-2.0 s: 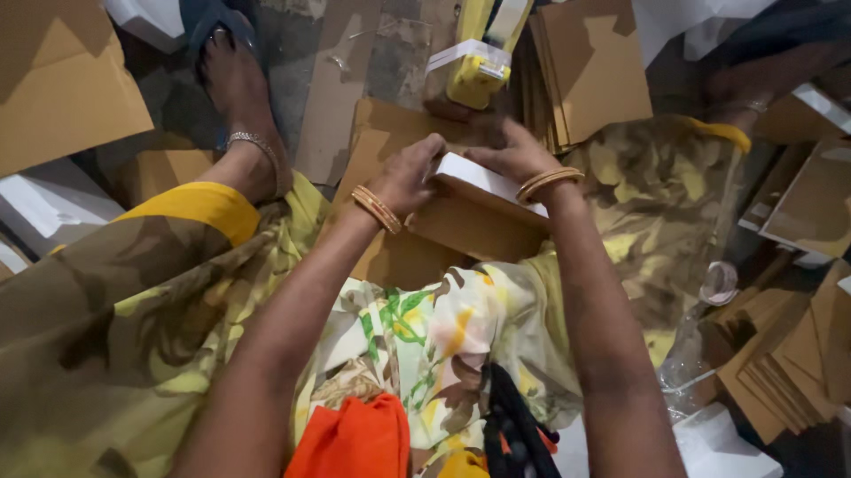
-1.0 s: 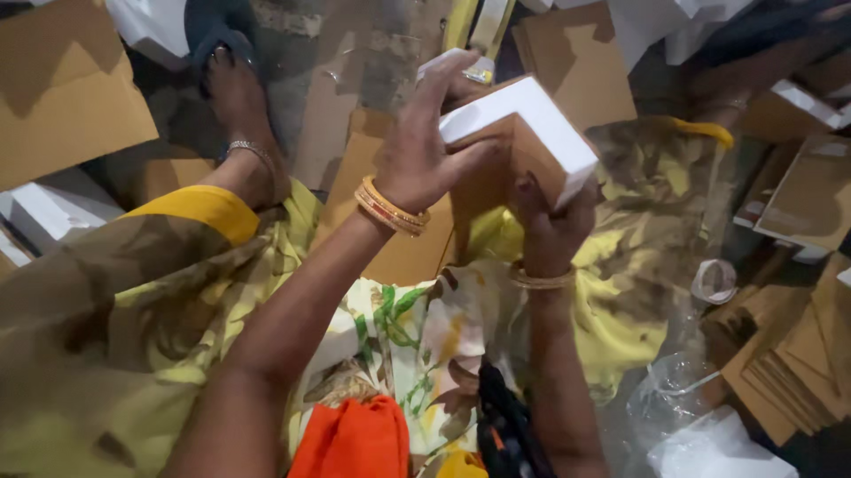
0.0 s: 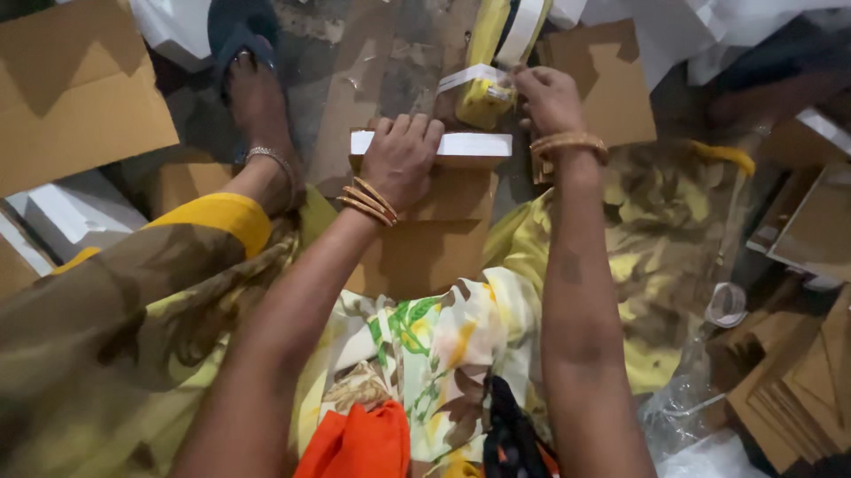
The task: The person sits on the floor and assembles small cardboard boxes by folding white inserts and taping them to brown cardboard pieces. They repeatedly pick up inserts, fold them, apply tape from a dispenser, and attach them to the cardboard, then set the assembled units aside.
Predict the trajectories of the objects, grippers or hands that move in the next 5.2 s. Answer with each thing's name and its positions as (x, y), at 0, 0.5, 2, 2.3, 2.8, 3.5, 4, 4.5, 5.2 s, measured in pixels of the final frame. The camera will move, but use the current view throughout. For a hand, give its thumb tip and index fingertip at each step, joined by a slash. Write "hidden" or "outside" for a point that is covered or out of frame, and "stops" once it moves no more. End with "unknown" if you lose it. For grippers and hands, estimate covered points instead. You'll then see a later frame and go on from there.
white foam corner piece with cardboard lining: (436, 173) (437, 174) (439, 173) (451, 197) (457, 193) (483, 193) (493, 187) (507, 186) (499, 188)
left hand: (422, 155)/(433, 134) (428, 156)/(435, 139) (432, 154)/(441, 136) (451, 178)/(461, 160) (456, 180)/(472, 159) (430, 161)/(440, 135) (447, 155)/(455, 133) (459, 163)/(466, 137) (449, 174)/(464, 137)
right hand: (518, 72)/(510, 85) (484, 190)/(482, 184) (497, 130)/(513, 78) (507, 177)/(517, 134) (500, 214)/(504, 174) (546, 100)/(540, 94) (471, 181)/(473, 171) (459, 190)/(458, 178) (498, 131)/(516, 92)

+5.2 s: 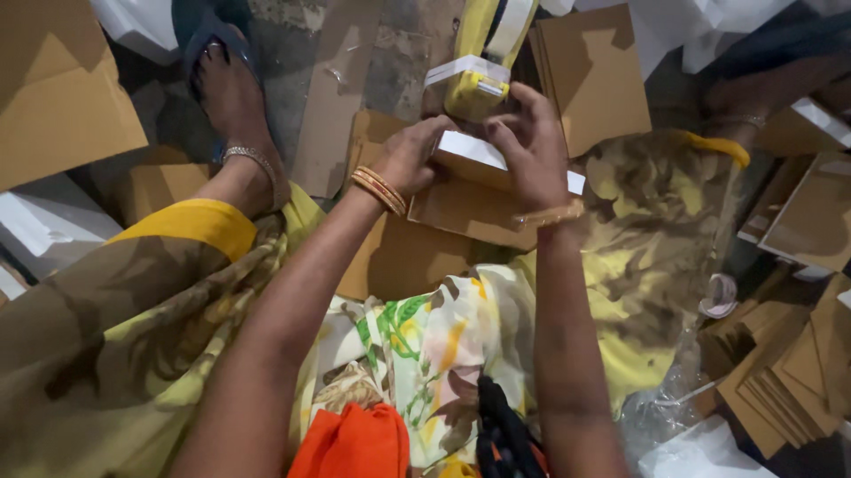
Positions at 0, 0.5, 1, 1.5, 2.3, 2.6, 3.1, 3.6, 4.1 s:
white foam corner piece with cardboard lining: (492, 183) (488, 202) (481, 219) (487, 215) (477, 212) (671, 140) hidden hidden hidden
creased brown cardboard sheet: (396, 246) (396, 246) (396, 246) (396, 246) (396, 246) (396, 246) (396, 246) (396, 246) (405, 209)
left hand: (441, 169)/(455, 130) (440, 177)/(449, 149) (443, 203)/(449, 164) (446, 206)/(459, 149) (447, 200)/(444, 146) (429, 172)/(416, 136) (425, 194)/(424, 160) (425, 198)/(421, 159) (375, 164)/(368, 127)
right hand: (491, 125)/(510, 83) (473, 143)/(503, 84) (483, 181)/(491, 151) (508, 229)/(503, 185) (527, 218)/(519, 185) (643, 178)/(653, 179) (325, 316)/(300, 239) (534, 169)/(547, 143) (437, 237)/(458, 188)

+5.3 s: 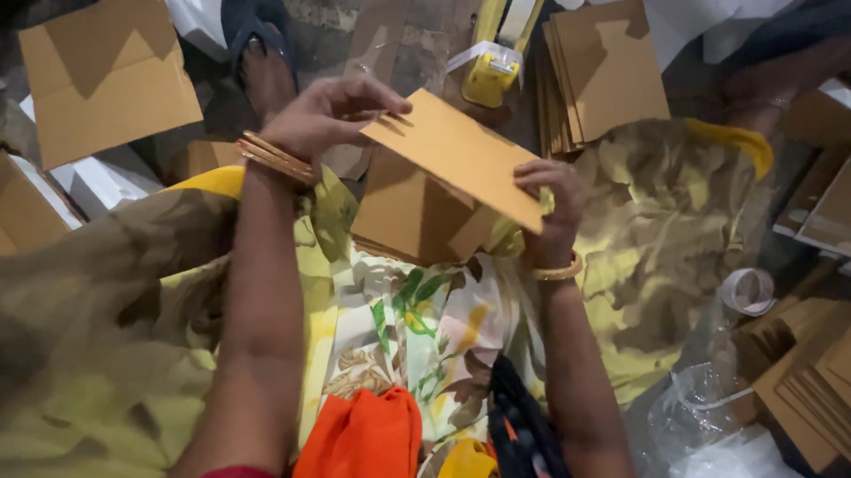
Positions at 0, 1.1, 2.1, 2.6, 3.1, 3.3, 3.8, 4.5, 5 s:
creased brown cardboard sheet: (452, 162) (405, 182) (391, 191) (390, 152) (395, 141) (415, 148) (419, 174) (409, 185) (418, 183)
white foam corner piece: hidden hidden hidden outside outside outside (426, 36) (428, 52) (476, 107)
left hand: (376, 136)/(390, 108) (387, 164)/(370, 151) (384, 161)/(371, 151) outside outside (379, 5)/outside (393, 71)/(376, 30) (395, 67)/(363, 50) (422, 100)/(435, 58)
right hand: (504, 195)/(517, 187) (460, 247)/(449, 196) (429, 221)/(416, 183) (441, 220)/(422, 179) (442, 211)/(425, 177) (437, 199)/(427, 177) (438, 221)/(428, 176) (433, 231)/(426, 178) (424, 231)/(425, 179)

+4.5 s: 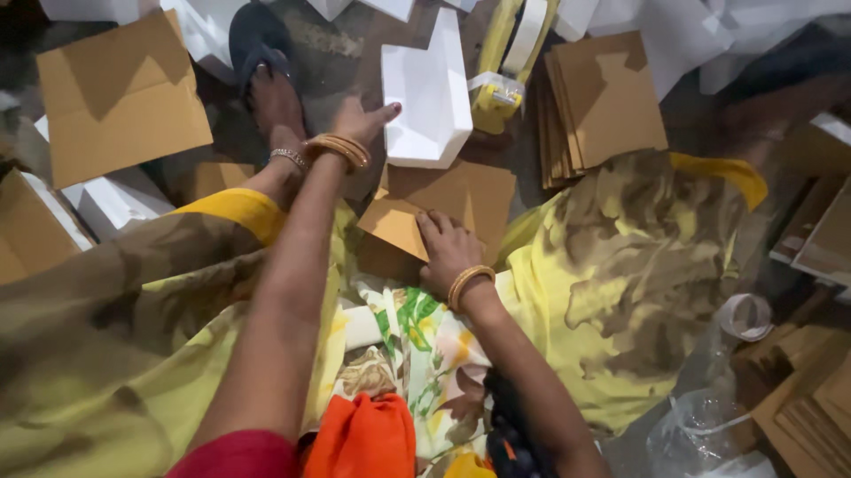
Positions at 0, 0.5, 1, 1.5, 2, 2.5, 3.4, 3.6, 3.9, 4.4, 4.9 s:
white foam corner piece: (427, 96) (469, 150) (444, 174) (430, 194) (445, 199) (452, 212) (452, 207) (453, 205) (444, 203) (450, 198) (453, 201)
left hand: (395, 109)/(365, 93) (417, 143)/(429, 106) (415, 148)/(436, 116) (406, 175)/(432, 141) (409, 198)/(427, 150) (425, 189)/(440, 156) (440, 193)/(465, 146) (442, 186)/(463, 156) (449, 194)/(467, 159) (452, 189)/(458, 157) (457, 193)/(462, 157)
right hand: (428, 266)/(421, 214) (418, 266)/(420, 216) (430, 252)/(428, 236) (428, 258)/(427, 255) (415, 262)/(415, 236) (432, 250)/(427, 220) (482, 226)/(509, 175) (478, 216)/(507, 174) (473, 209)/(506, 167) (479, 203)/(502, 182) (594, 132)/(626, 103)

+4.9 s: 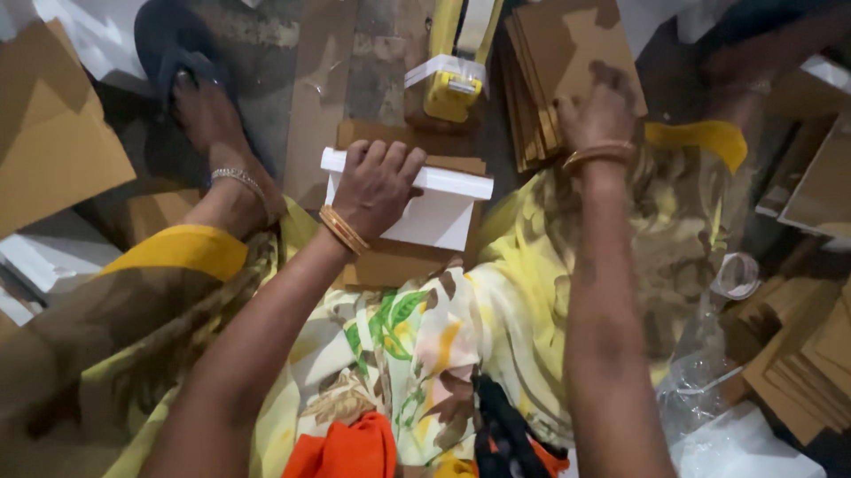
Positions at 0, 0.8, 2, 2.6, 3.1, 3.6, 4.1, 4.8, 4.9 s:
white foam corner piece: (416, 199) (421, 196) (421, 195) (420, 192) (418, 191) (414, 188) (416, 181) (409, 172) (410, 165)
brown cardboard sheet: hidden (593, 44) (561, 98) (565, 92) (587, 101) (375, 262) (374, 236) (399, 214) (396, 212)
stack of brown cardboard sheets: (569, 73) (554, 79) (551, 91) (537, 83) stops
left hand: (420, 191)/(419, 152) (423, 186)/(421, 149) (419, 185)/(419, 147) (418, 185)/(417, 148) (416, 189)/(417, 152) (414, 197)/(412, 160) (420, 192)/(418, 166) (400, 180)/(413, 151) (401, 183)/(412, 150)
right hand: (561, 103)/(593, 67) (581, 101)/(592, 66) (577, 127)/(627, 78) (575, 132)/(626, 91) (603, 142)/(649, 99) (439, 245)/(411, 224) (429, 209)/(416, 183) (400, 257)/(404, 207) (391, 254)/(402, 202)

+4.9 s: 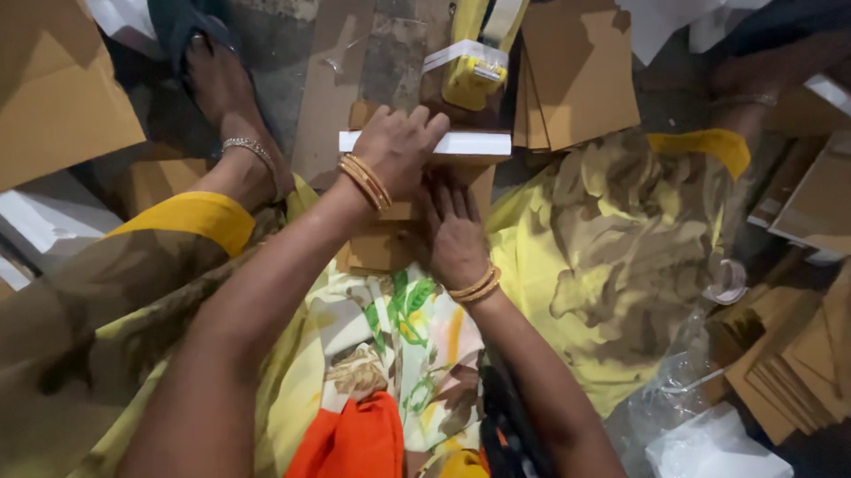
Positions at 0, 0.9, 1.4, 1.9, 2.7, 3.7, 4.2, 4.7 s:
white foam corner piece: (432, 143) (409, 134) (413, 132) (417, 133) (419, 136) (415, 117) (414, 118) (413, 109)
brown cardboard sheet: (415, 190) (407, 183) (412, 180) (422, 179) (423, 182) (422, 168) (420, 166) (417, 163)
left hand: (421, 161)/(435, 129) (440, 159)/(428, 107) (429, 141)/(436, 112) (432, 165)/(431, 119) (433, 159)/(428, 122) (419, 129)/(426, 104) (421, 121)/(430, 102) (418, 115)/(424, 98)
right hand: (406, 231)/(422, 179) (372, 210)/(380, 176) (369, 211)/(377, 176) (374, 205)/(379, 176) (375, 209)/(380, 176) (369, 184)/(379, 151) (524, 72)/(518, 72) (483, 158)/(481, 154)

